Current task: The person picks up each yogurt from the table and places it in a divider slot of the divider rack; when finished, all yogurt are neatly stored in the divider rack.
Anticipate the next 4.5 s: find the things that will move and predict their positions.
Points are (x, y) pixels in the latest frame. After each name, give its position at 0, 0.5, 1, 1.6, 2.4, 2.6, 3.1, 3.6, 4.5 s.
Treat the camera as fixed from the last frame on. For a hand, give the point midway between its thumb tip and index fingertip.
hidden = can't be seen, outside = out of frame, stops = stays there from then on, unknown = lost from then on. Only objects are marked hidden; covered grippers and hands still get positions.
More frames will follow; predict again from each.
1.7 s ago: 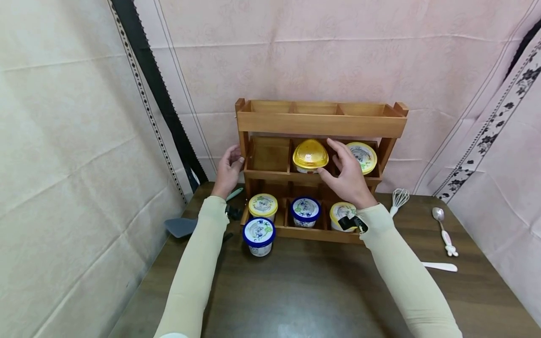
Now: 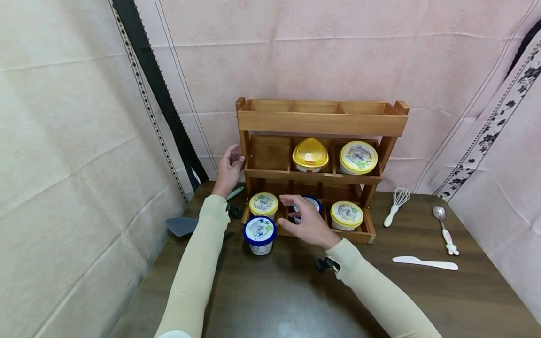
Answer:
yogurt cup with blue lid: (260, 235) (260, 235) (259, 235) (259, 236) (259, 233) (259, 232) (253, 253) (257, 254) (265, 201)
right hand: (277, 209) (266, 223) (261, 229) (261, 231) (261, 228) (261, 225) (253, 244) (257, 246) (271, 203)

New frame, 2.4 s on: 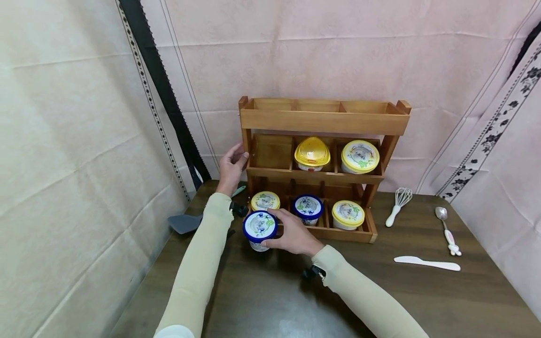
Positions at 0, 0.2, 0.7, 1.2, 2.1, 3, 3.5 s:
yogurt cup with blue lid: (260, 230) (261, 229) (255, 250) (259, 251) (267, 198) (269, 164) (268, 153)
right hand: (263, 226) (263, 223) (255, 242) (259, 244) (273, 201) (274, 172) (271, 162)

